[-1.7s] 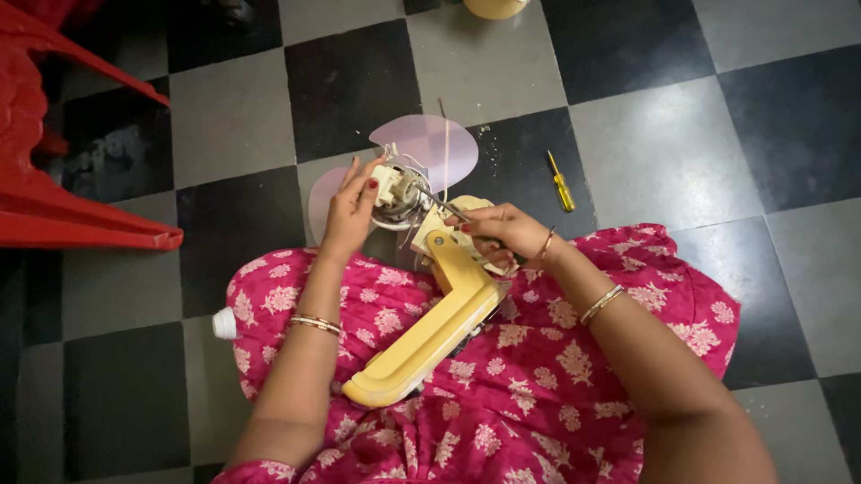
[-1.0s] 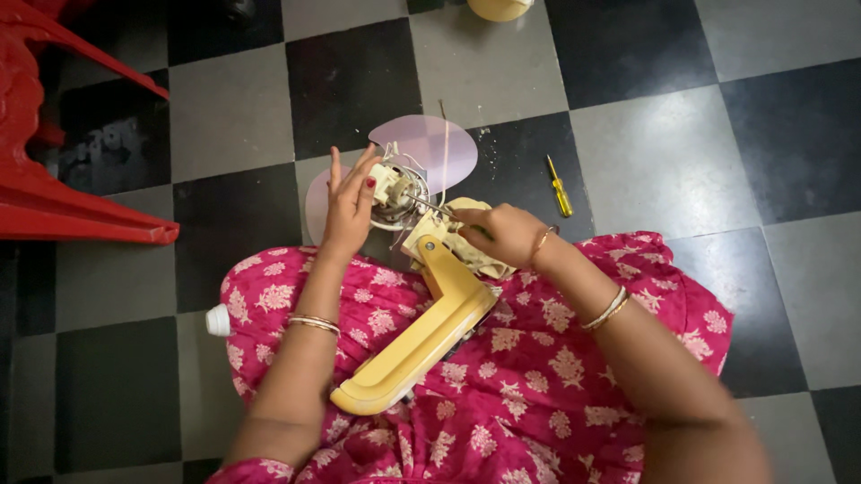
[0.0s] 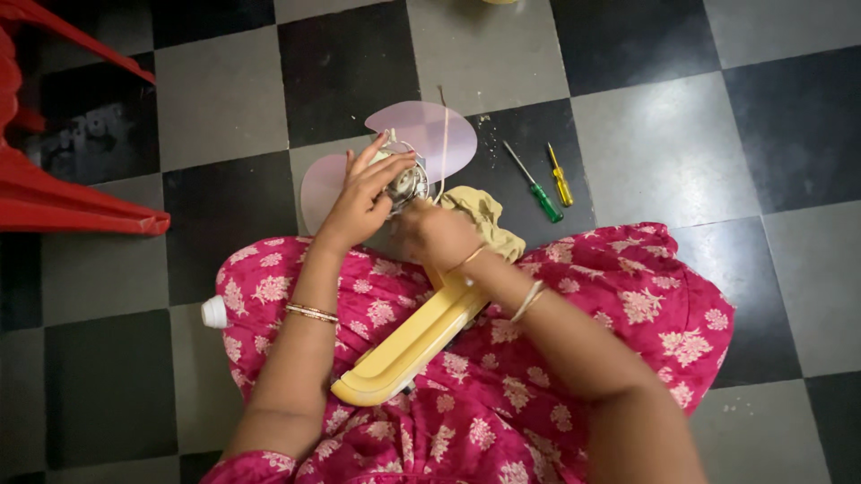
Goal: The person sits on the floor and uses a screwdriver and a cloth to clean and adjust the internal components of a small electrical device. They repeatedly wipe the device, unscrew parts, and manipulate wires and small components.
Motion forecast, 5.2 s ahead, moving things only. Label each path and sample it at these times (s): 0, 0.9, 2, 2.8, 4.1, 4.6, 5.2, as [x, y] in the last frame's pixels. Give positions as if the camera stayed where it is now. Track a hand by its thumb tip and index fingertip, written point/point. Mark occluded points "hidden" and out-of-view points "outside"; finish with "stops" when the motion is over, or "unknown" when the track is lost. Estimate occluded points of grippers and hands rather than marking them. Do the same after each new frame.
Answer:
left hand: [381, 198]/[415, 164] [388, 202]/[417, 164] [408, 191]/[418, 159] [407, 180]/[409, 162] [411, 192]/[404, 166] stops
right hand: [412, 245]/[403, 228] [419, 197]/[418, 186] [423, 194]/[420, 190] [420, 197]/[419, 190] [424, 187]/[420, 188] stops

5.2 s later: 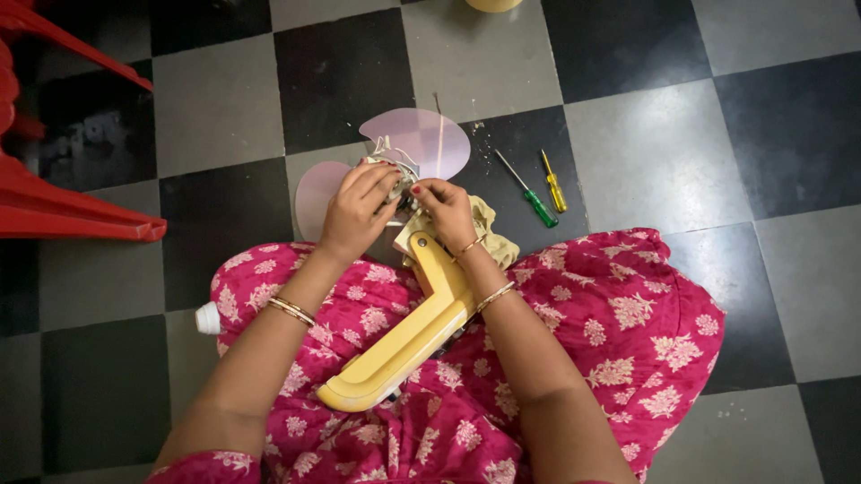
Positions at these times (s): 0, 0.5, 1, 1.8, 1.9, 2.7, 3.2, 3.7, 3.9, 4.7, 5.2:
left hand: [397, 199]/[399, 173] [397, 197]/[399, 172] [383, 170]/[390, 162] [389, 170]/[392, 174] [389, 171]/[392, 174] [391, 180]/[394, 180] [390, 176]/[395, 177] [393, 184]/[405, 169] [391, 176]/[402, 169] [388, 191]/[405, 179] [387, 192]/[406, 179]
right hand: [417, 189]/[413, 190] [413, 191]/[411, 193] [413, 192]/[410, 193] [412, 191]/[410, 192] [412, 190]/[410, 191] [406, 190]/[393, 171] [408, 181]/[393, 170] [421, 200]/[416, 185] [413, 199]/[414, 187] [410, 200]/[407, 193] [414, 196]/[411, 195]

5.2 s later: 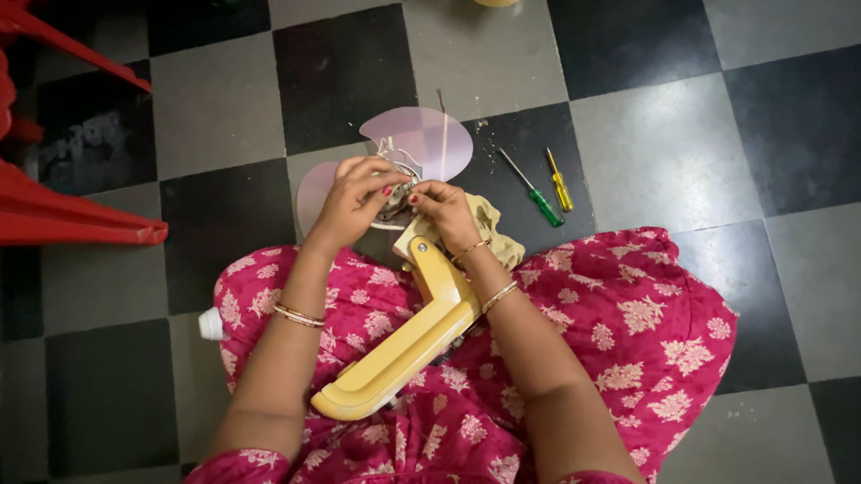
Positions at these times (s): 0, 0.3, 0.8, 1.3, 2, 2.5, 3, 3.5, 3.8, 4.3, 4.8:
left hand: [386, 194]/[405, 180] [385, 198]/[405, 179] [397, 196]/[405, 176] [401, 186]/[400, 174] [404, 188]/[399, 174] [402, 189]/[400, 172] [397, 195]/[404, 173] [394, 195]/[403, 172] [396, 196]/[402, 172] [385, 198]/[403, 172] [385, 198]/[404, 172]
right hand: [414, 197]/[410, 196] [413, 197]/[411, 193] [411, 196]/[410, 193] [419, 195]/[416, 186] [420, 195]/[418, 188] [418, 191]/[437, 171] [413, 191]/[427, 171] [410, 194]/[411, 185] [412, 191]/[412, 178] [547, 161]/[548, 160] [538, 180]/[539, 182]

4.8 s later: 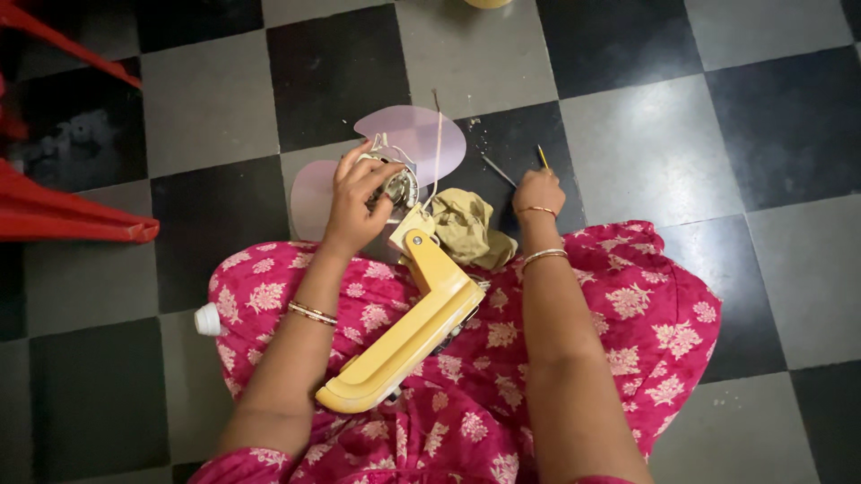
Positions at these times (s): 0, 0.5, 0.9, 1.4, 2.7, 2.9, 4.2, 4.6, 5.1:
green-handled screwdriver: [514, 186] [494, 244] [471, 227] [470, 228] [471, 225] [469, 226] [472, 217] [458, 229] [468, 228]
left hand: [382, 194]/[401, 168] [385, 195]/[402, 167] [381, 194]/[400, 167] [383, 194]/[401, 167] [380, 194]/[400, 170] [379, 195]/[399, 170] [378, 197]/[396, 172] [378, 194]/[398, 167] [364, 159]/[372, 148]
right hand: [529, 178]/[531, 179] [478, 228]/[473, 217] [468, 236]/[473, 220] [466, 236]/[472, 222] [476, 234]/[489, 221] [475, 233]/[490, 224] [484, 226]/[505, 217] [468, 231]/[460, 242] [475, 232]/[481, 217]

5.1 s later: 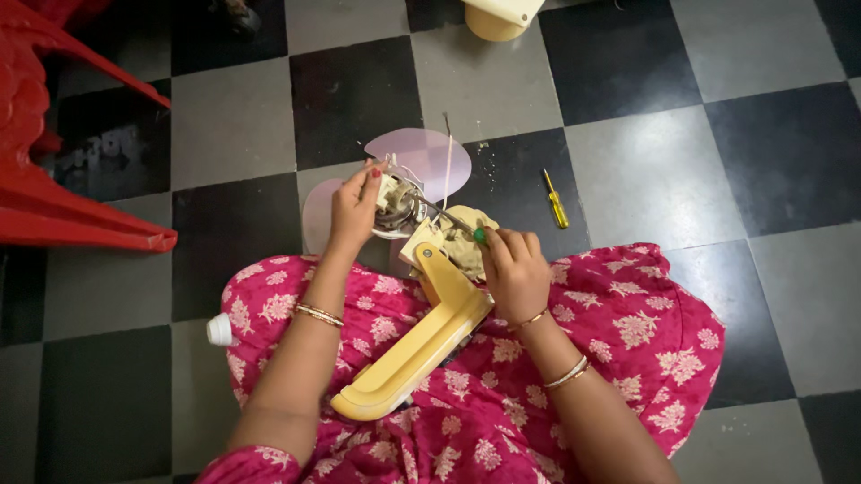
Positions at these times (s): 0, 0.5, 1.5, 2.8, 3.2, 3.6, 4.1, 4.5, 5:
green-handled screwdriver: [474, 233] [468, 201] [456, 117] [435, 232] [412, 223] [428, 209] [406, 201] [405, 215] [427, 225]
left hand: [377, 171]/[385, 161] [377, 174]/[385, 171] [381, 171]/[382, 163] [389, 180]/[393, 174] stops
right hand: [482, 242]/[487, 227] [486, 236]/[499, 226] [495, 221]/[513, 208] [471, 238]/[486, 232] [487, 237]/[496, 226] [478, 230]/[479, 239] [481, 240]/[482, 223] [484, 241]/[492, 230] [471, 246]/[468, 260]

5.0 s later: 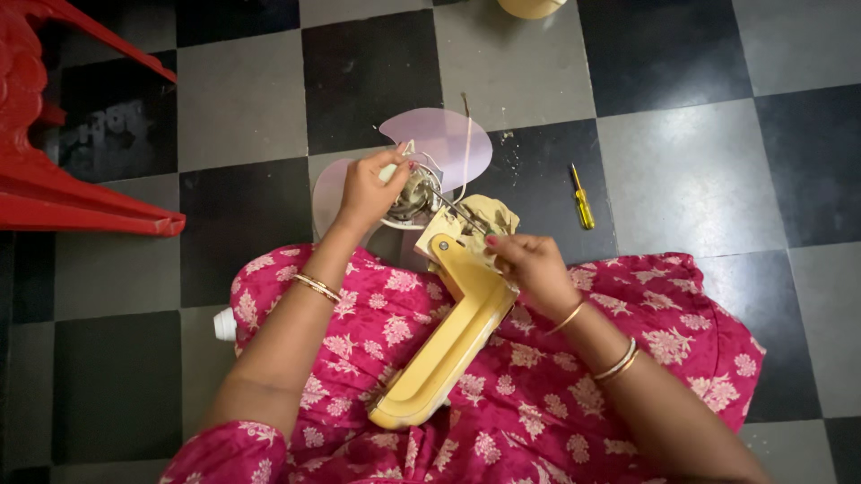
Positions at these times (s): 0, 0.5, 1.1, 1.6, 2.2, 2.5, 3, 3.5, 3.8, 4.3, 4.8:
green-handled screwdriver: [484, 234] [481, 193] [498, 195] [556, 190] [520, 191] stops
pale yellow cloth: [484, 225] [484, 225] [484, 225] [484, 225] [473, 206] [475, 186] [398, 230] [406, 159] [417, 189] [398, 194] [400, 209]
small fan with yellow stand and pink blades: [443, 245] [444, 243] [444, 243] [447, 232] [440, 227] [440, 227] [440, 227] [414, 233] [423, 232] stops
left hand: [407, 167]/[406, 163] [408, 170]/[406, 164] [407, 166]/[404, 163] [391, 162]/[389, 140] [324, 170]/[358, 136] [275, 186]/[346, 139] [451, 261]/[463, 224] [367, 189]/[366, 170] [395, 202]/[386, 172] [394, 168]/[403, 143] [411, 217]/[425, 186]
right hand: [490, 240]/[485, 255] [499, 226]/[512, 213] [493, 223]/[499, 234] [554, 187]/[560, 185] [469, 224]/[491, 193] [506, 183]/[505, 174] [453, 200]/[454, 200] [377, 143]/[391, 124] [398, 189]/[410, 152] [414, 227]/[407, 199] [441, 222]/[448, 205]

